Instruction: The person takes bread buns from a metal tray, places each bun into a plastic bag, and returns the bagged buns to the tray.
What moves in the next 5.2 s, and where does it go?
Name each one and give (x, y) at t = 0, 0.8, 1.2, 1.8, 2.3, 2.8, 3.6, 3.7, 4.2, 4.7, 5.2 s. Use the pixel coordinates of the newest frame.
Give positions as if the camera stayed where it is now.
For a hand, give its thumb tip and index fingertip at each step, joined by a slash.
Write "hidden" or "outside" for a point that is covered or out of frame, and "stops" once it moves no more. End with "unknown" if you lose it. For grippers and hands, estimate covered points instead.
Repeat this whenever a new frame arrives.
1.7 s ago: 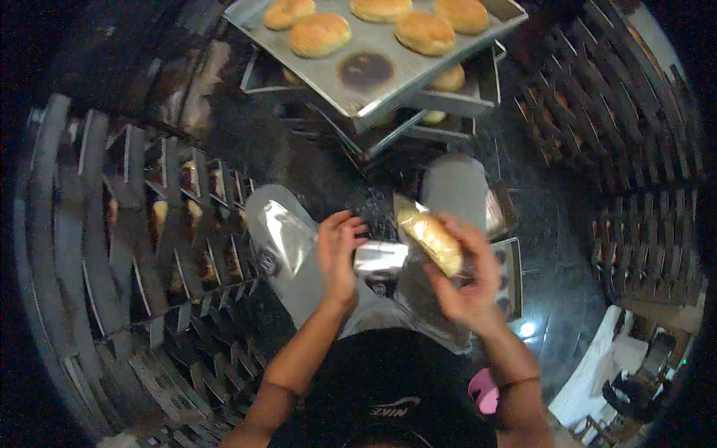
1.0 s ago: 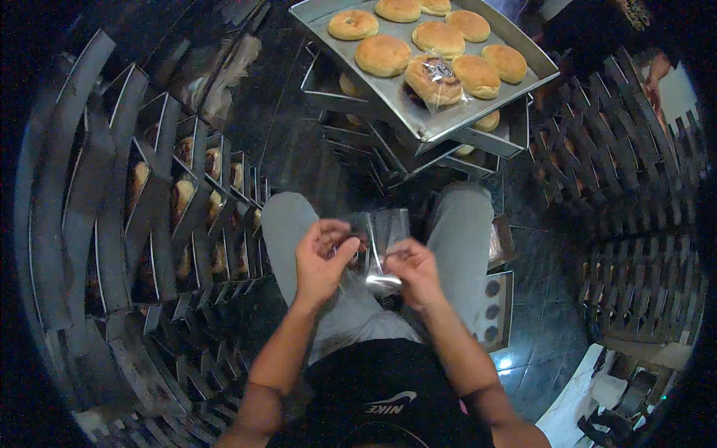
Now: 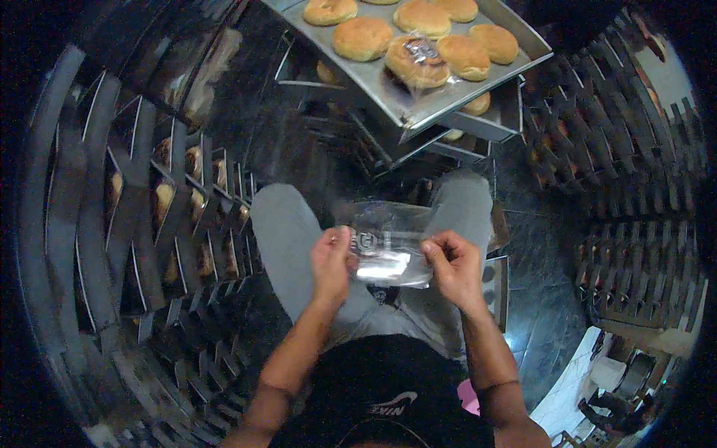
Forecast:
round golden bun: (493, 44) (487, 46) (492, 44) (512, 121) (438, 250) (394, 255) (381, 231) (383, 229) (469, 249) (449, 275) (423, 304)
clear plastic bag with logo: (387, 243) (357, 234) (356, 233) (321, 236) (385, 241) (354, 201) (378, 233) (380, 233) (467, 250) (448, 271) (427, 292)
left hand: (353, 232)/(357, 238) (316, 231)/(326, 235) (312, 233)/(323, 237) (281, 224)/(296, 232) (347, 229)/(349, 235) (397, 278)/(383, 191) (351, 211)/(396, 203) (354, 215)/(399, 208) (448, 253)/(451, 239) (433, 238)/(431, 238) (407, 257)/(409, 253)
right hand: (424, 246)/(425, 247) (475, 31)/(485, 33) (478, 30)/(488, 30) (499, 128)/(522, 98) (456, 263)/(442, 244) (400, 300)/(395, 273) (392, 294)/(396, 278) (406, 292)/(411, 276) (501, 260)/(502, 249) (503, 260)/(497, 264) (474, 281)/(473, 288)

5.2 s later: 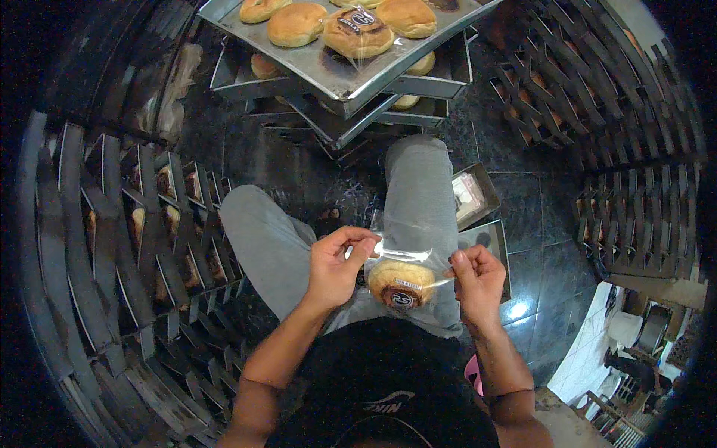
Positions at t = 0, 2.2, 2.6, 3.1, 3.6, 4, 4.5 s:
round golden bun: (402, 283) outside stops
clear plastic bag with logo: (406, 271) outside stops
clear plastic bag with logo: hidden hidden (356, 248) (360, 253) (378, 212) (369, 223) (360, 217)
right hand: (451, 253)/(452, 262) (362, 260)/(365, 246) (372, 262)/(369, 251) (391, 254)/(393, 242) (410, 222)/(424, 192) (395, 225)/(401, 221) (411, 121)/(415, 114)

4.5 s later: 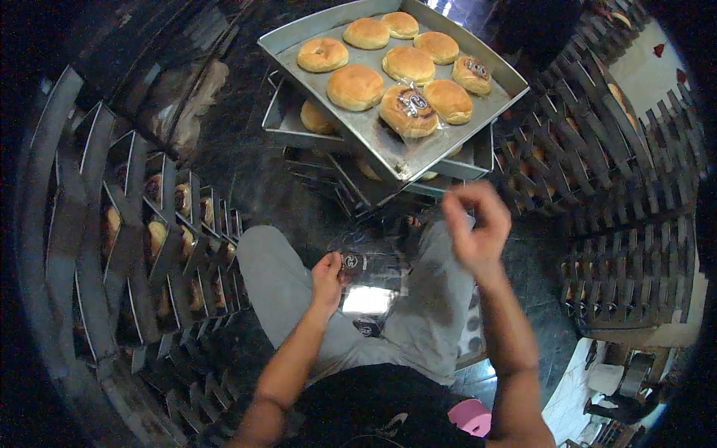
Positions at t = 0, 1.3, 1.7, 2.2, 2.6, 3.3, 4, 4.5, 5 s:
round golden bun: (449, 101) (491, 78) (425, 287) (434, 306) (419, 310) (378, 297) (373, 254) (379, 269) (402, 262)
clear plastic bag with logo: (372, 272) (365, 261) (357, 272) (393, 297) (392, 286) (348, 259) (365, 256) (379, 284) (403, 272)
left hand: (338, 252)/(344, 261) (330, 252)/(339, 258) (309, 254)/(319, 260) (351, 272)/(351, 283) (377, 304)/(366, 251) (382, 337)/(360, 211) (367, 273)/(376, 223) (340, 244)/(390, 238) (372, 265)/(404, 239)
right hand: (447, 201)/(451, 196) (506, 78)/(490, 53) (446, 289)/(439, 261) (456, 310)/(443, 287) (421, 338)/(431, 301) (377, 325)/(372, 295) (366, 300)/(365, 273) (405, 341)/(406, 329) (405, 301)/(423, 283)

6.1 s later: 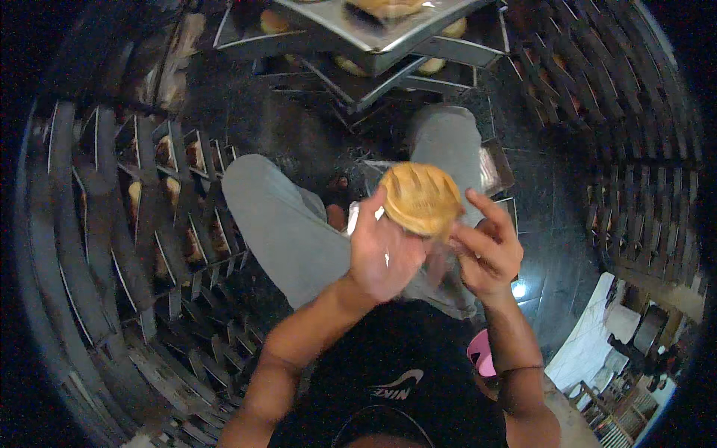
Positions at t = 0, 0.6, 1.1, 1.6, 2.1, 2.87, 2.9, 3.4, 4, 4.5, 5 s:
round golden bun: (420, 199) (467, 197) (466, 214) (489, 115) outside stops
clear plastic bag with logo: (414, 208) (468, 198) (464, 220) (489, 115) outside stops
clear plastic bag with logo: hidden hidden hidden hidden hidden hidden hidden (368, 224) (386, 224) (380, 220) (400, 186)
left hand: (374, 186)/(428, 176) (460, 180)/(455, 168) (427, 214)/(418, 216) (359, 163)/(339, 101) unknown
right hand: (464, 232)/(466, 220) (502, 200)/(501, 194) (497, 254)/(499, 254) (506, 140)/(533, 93) (363, 268)/(361, 243) (378, 230)/(377, 215) (381, 226)/(380, 212) (386, 221)/(385, 212) (399, 217)/(404, 201) (384, 221)/(386, 206) (424, 183)/(431, 185)

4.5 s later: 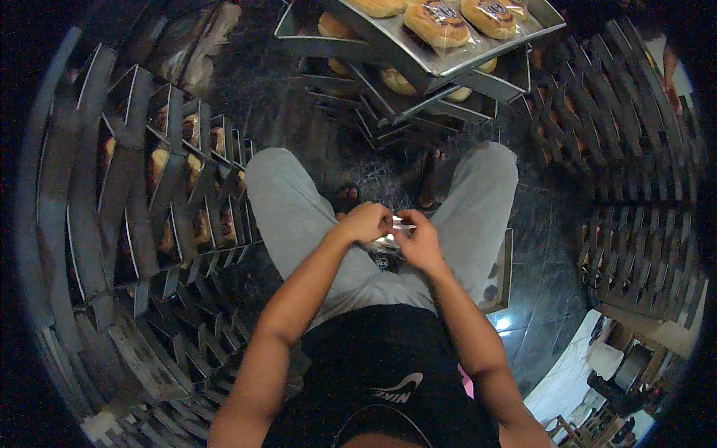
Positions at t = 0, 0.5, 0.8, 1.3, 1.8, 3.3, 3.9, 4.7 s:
round golden bun: (378, 4) (378, 4) (378, 4) (378, 4) (378, 4) (453, 9) (440, 218) (380, 162)
clear plastic bag with logo: (392, 230) (417, 200) (414, 201) (408, 197) (405, 200) (343, 187) (405, 182) (370, 174)
left hand: (389, 229)/(387, 225) (388, 183)/(391, 183) (382, 187)/(384, 183) (378, 191)/(381, 192) (379, 190)/(380, 197) (292, 172)/(310, 173) (408, 193)/(399, 147) (370, 164)/(404, 142)
right hand: (397, 230)/(400, 216) (441, 198)/(447, 201) (439, 202)/(449, 195) (438, 202)/(444, 200) (433, 203)/(438, 203) (437, 25)/outside (446, 253)/(461, 216) (397, 235)/(394, 214)

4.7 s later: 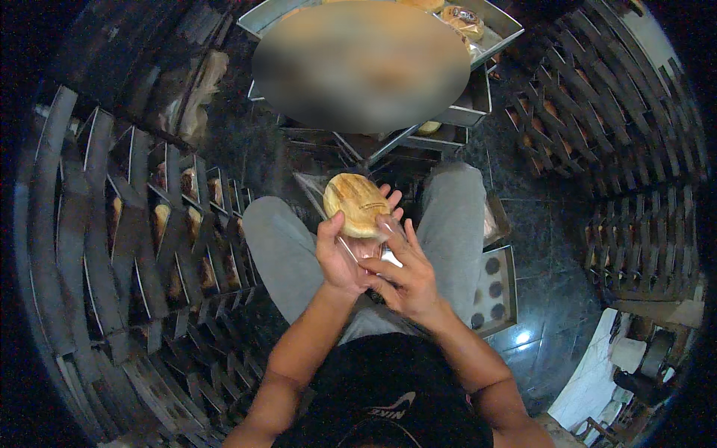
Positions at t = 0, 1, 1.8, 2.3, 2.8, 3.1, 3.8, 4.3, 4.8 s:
round golden bun: (356, 205) (459, 249) (431, 259) hidden hidden hidden (343, 30) stops
round golden bun: (428, 4) (428, 4) (428, 4) (428, 4) (428, 4) (428, 4) (431, 6) (443, 7) (422, 251)
clear plastic bag with logo: (353, 215) (460, 248) (427, 254) hidden hidden hidden (343, 30) stops
clear plastic bag with logo: hidden hidden hidden (379, 266) (379, 267) (386, 207) (348, 209) (357, 206) (343, 221)
left hand: (337, 212)/(372, 185) (430, 220)/(427, 224) (390, 232)/(388, 229) (392, 239)/(386, 239) (387, 221)/(385, 236) (364, 213)/(366, 212) (313, 200)/(322, 209) (324, 200)/(330, 208) (297, 213)/(312, 220)
right hand: (374, 273)/(367, 254) (490, 246)/(489, 246) (432, 280)/(453, 242) (382, 276)/(381, 266) (405, 258)/(406, 251) (416, 221)/(421, 208) outside outside (418, 260)/(436, 231)

